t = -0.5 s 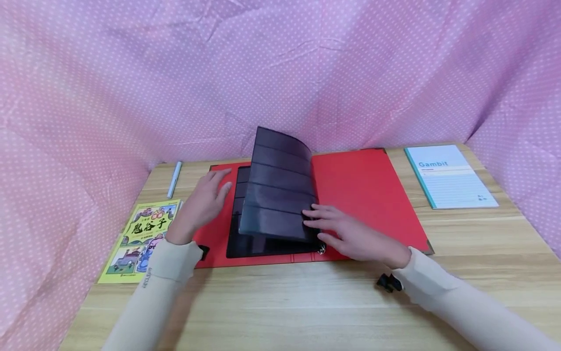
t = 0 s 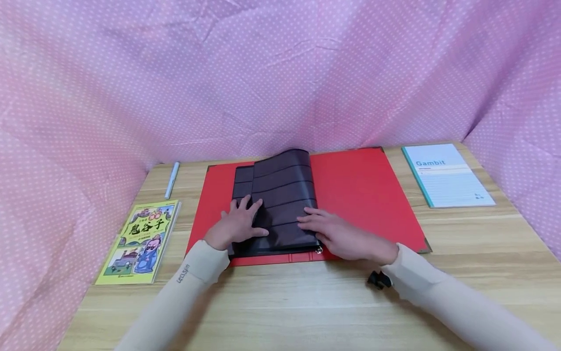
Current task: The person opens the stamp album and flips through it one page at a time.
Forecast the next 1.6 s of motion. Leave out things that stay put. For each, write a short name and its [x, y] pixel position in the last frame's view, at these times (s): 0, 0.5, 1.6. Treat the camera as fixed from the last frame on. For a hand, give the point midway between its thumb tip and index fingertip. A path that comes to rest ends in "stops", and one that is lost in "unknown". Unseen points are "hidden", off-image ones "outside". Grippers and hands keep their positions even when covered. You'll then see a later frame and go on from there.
right hand: [306, 231] [315, 218] [304, 219]

